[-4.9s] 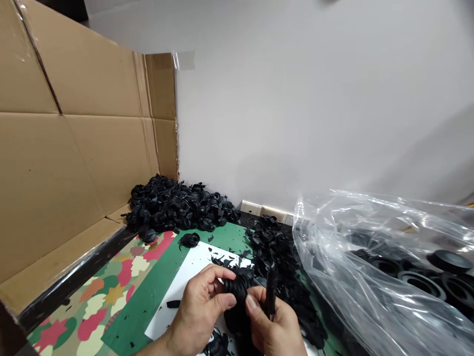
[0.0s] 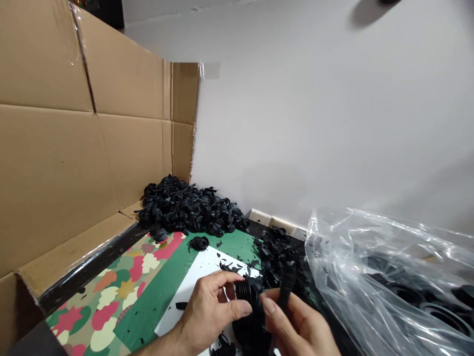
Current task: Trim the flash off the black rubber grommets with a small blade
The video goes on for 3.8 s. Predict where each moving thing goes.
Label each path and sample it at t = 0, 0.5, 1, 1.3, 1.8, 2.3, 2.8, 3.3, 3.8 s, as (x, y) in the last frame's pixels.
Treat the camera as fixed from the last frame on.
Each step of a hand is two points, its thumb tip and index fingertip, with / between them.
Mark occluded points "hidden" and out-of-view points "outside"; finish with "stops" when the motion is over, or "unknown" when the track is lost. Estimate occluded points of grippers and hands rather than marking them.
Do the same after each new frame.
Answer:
black-handled trimming blade: hidden hidden (272, 306) (340, 324) (316, 321) (307, 344) (276, 306) (281, 304) (277, 308)
black rubber grommet: (245, 293) (244, 297) (242, 295) (242, 295) (243, 299) (244, 303) stops
left hand: (249, 307)/(246, 281) (255, 313)/(256, 288) (246, 297)/(249, 289) (245, 300)/(248, 286) (249, 306)/(254, 295) (250, 308)/(255, 299) (253, 311)/(254, 299) (254, 298)/(249, 293) (248, 300)/(246, 296)

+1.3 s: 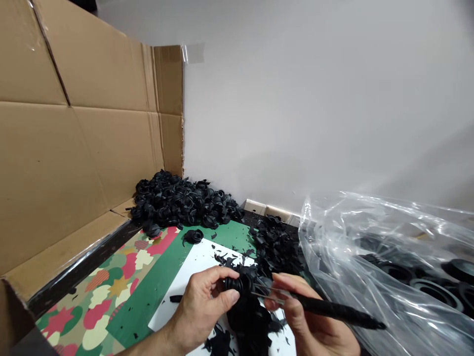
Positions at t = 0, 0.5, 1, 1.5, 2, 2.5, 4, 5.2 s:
black-handled trimming blade: (326, 309) (305, 307) (294, 331) (266, 295) (270, 292) (266, 297) hidden hidden
black rubber grommet: (233, 286) (234, 290) (235, 294) (236, 293) (237, 294) (234, 295) (231, 298) (231, 304)
left hand: (237, 291)/(240, 277) (240, 297)/(245, 285) (241, 298)/(246, 289) (244, 301)/(245, 289) (243, 289)/(240, 284) (239, 291)/(237, 287) (234, 302)/(242, 299) (235, 311)/(245, 306)
right hand: (288, 293)/(279, 280) (271, 301)/(265, 291) (256, 308)/(250, 309) (246, 293)/(245, 301) (245, 290)/(247, 308) (244, 294)/(244, 306) unknown

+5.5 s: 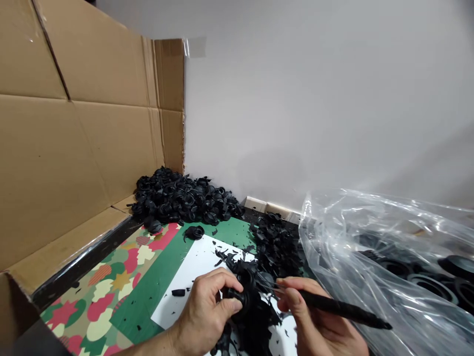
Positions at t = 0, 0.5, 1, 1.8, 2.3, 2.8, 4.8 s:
black-handled trimming blade: (333, 308) (296, 306) (281, 334) (322, 305) (294, 301) hidden (287, 289)
black rubber grommet: (234, 295) (228, 293) (232, 298) (232, 295) (229, 295) (233, 299) (227, 275)
left hand: (235, 301)/(244, 295) (237, 301)/(244, 293) (240, 304)/(246, 300) (235, 302)/(243, 295) (236, 304)/(244, 296) (241, 305)/(246, 299) (227, 267)/(239, 267)
right hand: (288, 288)/(285, 285) (264, 298)/(261, 294) (260, 302)/(252, 300) (286, 292)/(275, 283) (263, 295)/(259, 291) unknown

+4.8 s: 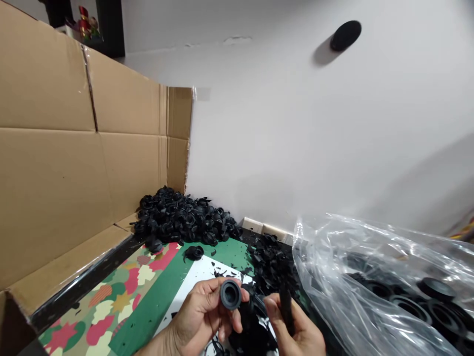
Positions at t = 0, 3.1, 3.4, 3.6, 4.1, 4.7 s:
black-handled trimming blade: (287, 311) hidden outside (220, 330) (291, 273) (298, 296)
bunch of untrimmed black grommets: (250, 331) (270, 211) (269, 222) (256, 245) (230, 312) (232, 295)
left hand: (231, 285)/(242, 286) (284, 205)/(274, 199) (282, 213)/(269, 209) (270, 222)/(257, 220) (234, 275)/(220, 271) (249, 325)/(258, 336)

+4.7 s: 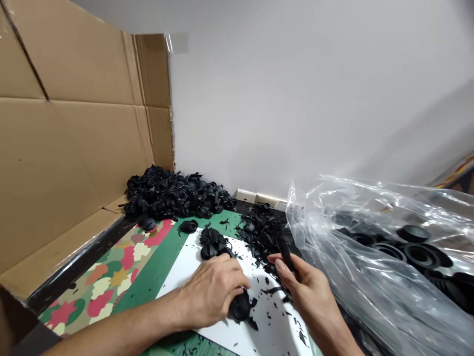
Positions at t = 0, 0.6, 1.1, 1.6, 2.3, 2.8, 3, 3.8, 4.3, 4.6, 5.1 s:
black-handled trimming blade: (285, 254) (318, 255) (296, 277) (291, 261) (291, 270) (318, 261) (313, 262) (295, 279) (295, 253) (258, 266) (241, 269)
bunch of untrimmed black grommets: (222, 262) (243, 283) stops
left hand: (240, 284)/(249, 292) (249, 263)/(231, 257) (247, 252)/(233, 257) (236, 246)/(223, 259) (242, 257)/(232, 264) (244, 255)/(227, 265) (240, 253)/(227, 265) (245, 262)/(232, 268) (246, 262)/(229, 267) (247, 266)/(233, 268) (233, 268)/(227, 277)
right hand: (273, 256)/(267, 258) (296, 250)/(287, 251) (261, 262)/(259, 259) (270, 254)/(269, 258) (253, 262)/(251, 255) (282, 246)/(280, 246) (278, 252)/(274, 251) (256, 266)/(254, 263) (273, 249)/(267, 255) (250, 260)/(245, 273) (253, 272)/(241, 273)

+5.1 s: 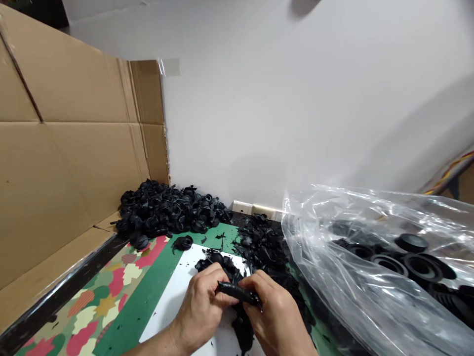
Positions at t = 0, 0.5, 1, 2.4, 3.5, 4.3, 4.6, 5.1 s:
black-handled trimming blade: (238, 293) (266, 275) (264, 284) (269, 269) (246, 288) (284, 279) (267, 286) (274, 286)
black rubber grommet: (233, 284) (233, 283) (228, 272) (238, 323) (220, 277) (202, 257) (211, 272) (212, 275)
left hand: (230, 292)/(223, 303) (240, 283)/(225, 286) (230, 266)/(222, 279) (245, 321)/(244, 309) (219, 270)/(221, 264) (200, 249)/(201, 244) (211, 260)/(214, 260) (214, 263)/(217, 264)
right hand: (251, 295)/(239, 297) (261, 277)/(260, 281) (245, 284)/(240, 270) (254, 264)/(254, 279) (230, 282)/(227, 277) (257, 271)/(255, 281) (250, 272)/(246, 279) (257, 270)/(254, 277)

